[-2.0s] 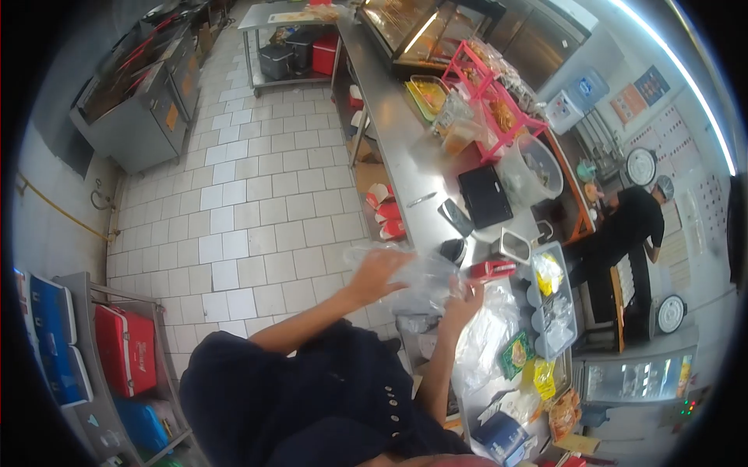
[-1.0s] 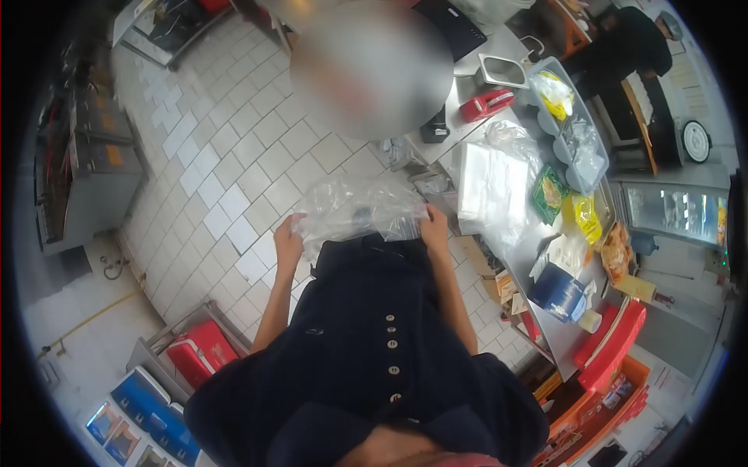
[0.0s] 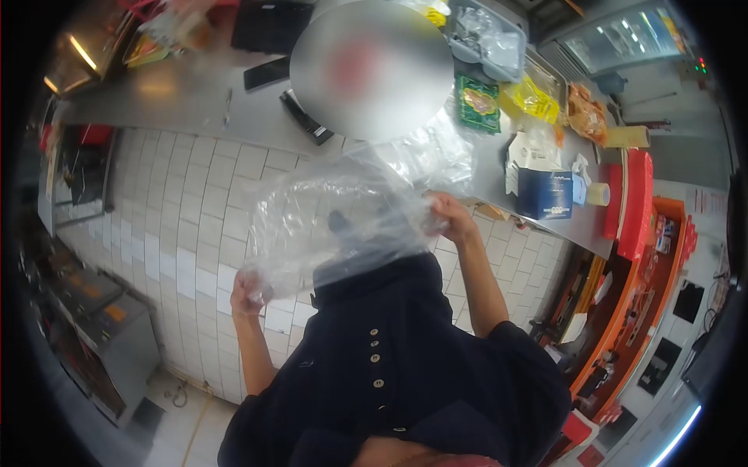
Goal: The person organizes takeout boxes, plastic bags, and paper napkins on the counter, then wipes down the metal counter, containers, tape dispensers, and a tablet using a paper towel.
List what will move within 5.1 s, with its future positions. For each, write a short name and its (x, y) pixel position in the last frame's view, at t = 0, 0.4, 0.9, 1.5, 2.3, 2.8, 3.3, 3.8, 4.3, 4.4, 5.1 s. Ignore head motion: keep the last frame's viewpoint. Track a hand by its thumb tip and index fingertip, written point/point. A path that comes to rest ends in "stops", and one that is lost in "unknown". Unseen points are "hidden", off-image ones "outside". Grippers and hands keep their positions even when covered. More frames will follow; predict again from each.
large clear plastic bag: (339, 222) (403, 163) (523, 134) (512, 141) (498, 135) (500, 132) (504, 129) (495, 127) (496, 131) (497, 130) (509, 130)
crumpled whitish plastic: (533, 134) (540, 139) (521, 126) (447, 134) hidden hidden hidden hidden hidden hidden hidden
yellow plastic wrapper: (533, 99) (533, 99) (530, 103) (484, 167) (490, 127) (492, 124) (493, 120) (487, 121) (487, 119) (486, 121) (492, 117)
small crumpled white scrap: (580, 167) (580, 167) (580, 167) (580, 167) (581, 161) (564, 139) hidden hidden hidden hidden hidden
small orange-stained wrapper: (557, 132) (557, 132) (557, 132) (557, 132) (557, 132) (557, 132) (565, 120) (554, 118) (561, 98) (576, 86) (504, 130)
left hand: (242, 284)/(249, 274) (337, 185)/(341, 198) (474, 102)/(492, 120) (490, 104)/(493, 128) (456, 119)/(465, 141) (466, 125)/(472, 143) (471, 122)/(480, 137) (454, 130)/(463, 146) (451, 128)/(460, 145) (449, 126)/(460, 141) (468, 127)/(478, 140)
right hand: (434, 202)/(425, 212) (526, 133)/(550, 121) (543, 134)/(537, 113) (494, 136)/(487, 129) (585, 157)/(591, 152) (569, 141)/(570, 137) (558, 108)/(563, 127) (551, 110)/(560, 122) (558, 103)/(563, 97) (572, 90)/(571, 80) (543, 92)/(543, 90)

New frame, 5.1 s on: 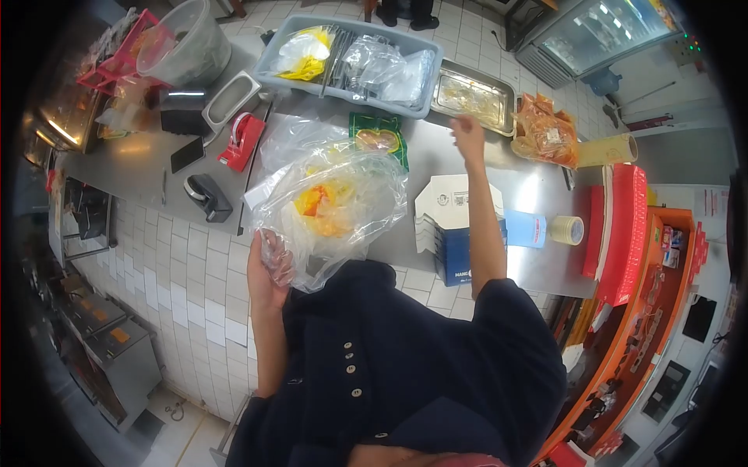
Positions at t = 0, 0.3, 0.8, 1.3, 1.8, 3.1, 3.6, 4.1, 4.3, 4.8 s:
large clear plastic bag: (330, 214) (328, 215) (329, 213) (316, 217) (305, 218) (295, 219) (304, 214) (313, 206) (316, 204) (320, 204)
yellow plastic wrapper: (310, 201) (310, 202) (308, 204) (299, 203) (288, 210) (286, 209) (291, 208) (299, 201) stops
small orange-stained wrapper: (328, 212) (326, 213) (325, 214) (319, 215) (308, 218) (304, 216) (309, 217) (315, 211) stops
greasy clear plastic sheet: (471, 98) (473, 100) (468, 97) (338, 171) (302, 225) (325, 199) (471, 90) (472, 91) stops
left hand: (257, 231)/(271, 242) (255, 234)/(267, 247) (260, 234)/(274, 244) (260, 218)/(278, 219) (232, 222)/(251, 220) (231, 234)/(253, 229) (227, 236)/(247, 230) (231, 237)/(252, 232) (233, 234)/(254, 229) (235, 232)/(257, 228)
right hand: (452, 122)/(457, 119) (490, 120)/(497, 121) (494, 88)/(497, 87) (362, 225)/(360, 219) (337, 277)/(338, 274) (374, 221)/(372, 215) (507, 87)/(508, 89) (480, 106)/(482, 105) (471, 115)/(473, 113) (472, 107)/(478, 103)

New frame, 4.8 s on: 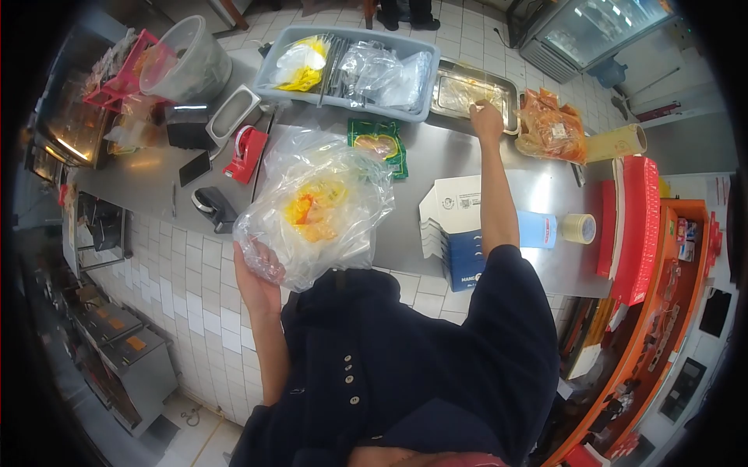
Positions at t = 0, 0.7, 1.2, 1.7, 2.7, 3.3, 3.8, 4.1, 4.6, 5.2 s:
large clear plastic bag: (316, 214) (313, 211) (311, 207) (313, 207) (235, 287) (211, 321) (203, 345) (203, 332) (211, 329) (244, 273)
yellow plastic wrapper: (299, 210) (299, 205) (297, 204) (298, 204) (252, 275) (206, 324) hidden hidden hidden hidden
small orange-stained wrapper: (316, 221) (314, 217) (311, 215) (312, 215) (261, 289) (215, 330) hidden hidden hidden hidden
green printed food packet: (378, 147) (378, 147) (378, 147) (378, 147) (378, 147) (360, 157) (212, 317) (211, 314) (202, 335) (251, 271)
stack of clear plastic bags: hidden hidden hidden hidden (320, 205) (320, 205) (320, 205) (320, 205) (315, 206) (296, 223)
left hand: (234, 243)/(255, 239) (233, 244)/(252, 240) (230, 243)/(248, 238) (230, 240)/(249, 236) (176, 314)/(174, 312) (179, 330)/(185, 330) (192, 322)/(197, 319) (183, 328)/(188, 325) (190, 318)/(176, 304) (237, 260)/(235, 256)
right hand: (473, 107)/(478, 102) (454, 98)/(458, 97) (457, 105)/(456, 104) (452, 105)/(455, 103) (277, 246)/(292, 241) (341, 164)/(352, 151) (229, 330)/(223, 325) (222, 334)/(220, 327) (309, 206)/(340, 186) (286, 211)/(290, 191)

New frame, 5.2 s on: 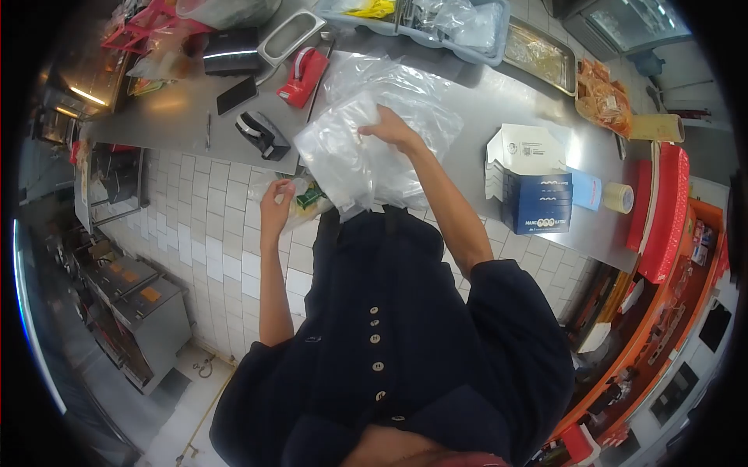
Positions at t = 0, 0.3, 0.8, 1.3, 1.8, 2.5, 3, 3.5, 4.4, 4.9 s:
large clear plastic bag: (298, 201) (300, 205) (299, 189) (324, 193) (329, 184) (309, 201) (284, 212) (247, 224) (349, 12) (390, 98)
green printed food packet: (309, 197) (307, 204) hidden hidden (333, 192) (312, 198) (286, 223) (265, 210) (372, 6) (383, 80)
stack of clear plastic bags: (354, 152) (364, 151) (383, 156) (382, 142) (393, 89) (404, 93) stops
left hand: (292, 186)/(288, 182) (281, 186)/(279, 181) (341, 152)/(314, 138) (342, 152)/(328, 156) (341, 107)/(330, 95) (295, 220)/(280, 219) (246, 224)/(258, 223) (203, 225)/(223, 215) (243, 92)/(237, 75) (465, 220)/(444, 207)
right hand: (358, 132)/(360, 113) (375, 133)/(380, 115) (412, 158)/(437, 161) (405, 139)/(423, 124) (436, 89)/(455, 80) (327, 30)/(340, 34) (264, 160)/(262, 156) (280, 220)/(267, 210) (416, 328)/(421, 320) (563, 253)/(561, 249)

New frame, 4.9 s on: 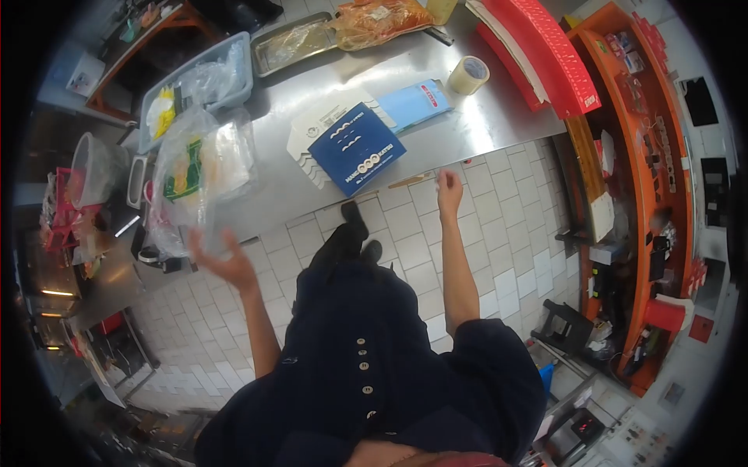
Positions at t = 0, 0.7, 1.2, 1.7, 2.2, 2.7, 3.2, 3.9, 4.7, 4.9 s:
stack of blue and white takeout boxes: (346, 142) (315, 145) (283, 81) (371, 87) (446, 108) (457, 102) stops
flat light blue pack: (414, 104) (403, 110) (449, 129) (504, 123) (525, 126) stops
left hand: (230, 227)/(196, 232) (306, 175)/(289, 175) (284, 118)/(266, 124) (369, 135)/(348, 139) (447, 155)/(440, 135) (490, 244)/(489, 238) (557, 207)/(549, 206) (569, 171)/(562, 172) (640, 49)/(642, 49) (626, 35)/(626, 34)
right hand: (442, 172)/(442, 170) (417, 108)/(436, 106) (469, 133)/(475, 139) (528, 124)/(535, 128) (480, 290)/(477, 287) (462, 333)/(460, 333) (533, 290)/(529, 291) (636, 174)/(635, 173) (672, 88)/(674, 91) (671, 89)/(673, 91)

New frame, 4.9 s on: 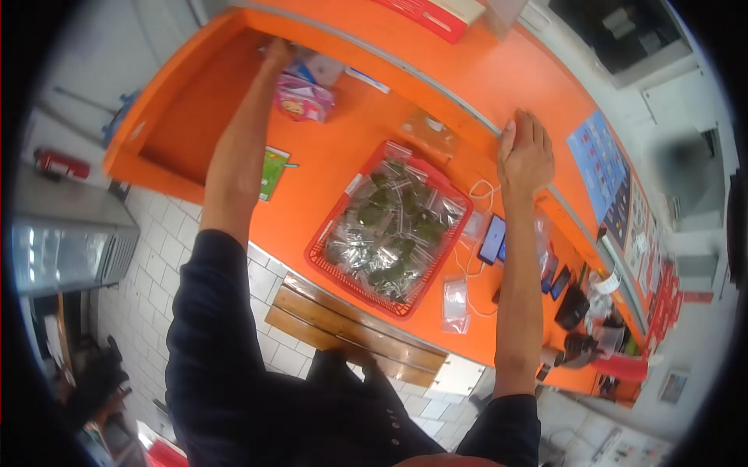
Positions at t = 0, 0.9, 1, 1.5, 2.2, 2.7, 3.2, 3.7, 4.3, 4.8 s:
white paper napkins: hidden hidden hidden hidden hidden hidden (287, 183) (390, 441) outside outside
left hand: (291, 42)/(291, 35) (311, 54)/(291, 32) (309, 62)/(292, 37) (299, 47)/(292, 37) (278, 54)/(278, 49) (278, 26)/(275, 26) (282, 213)/(276, 195) (398, 448)/(377, 437) outside outside
right hand: (510, 122)/(523, 113) (511, 120)/(520, 114) (512, 120)/(521, 115) (513, 123)/(521, 116) (516, 130)/(531, 123) (515, 130)/(526, 126) (514, 143)/(525, 133) (399, 441)/(384, 430) outside outside

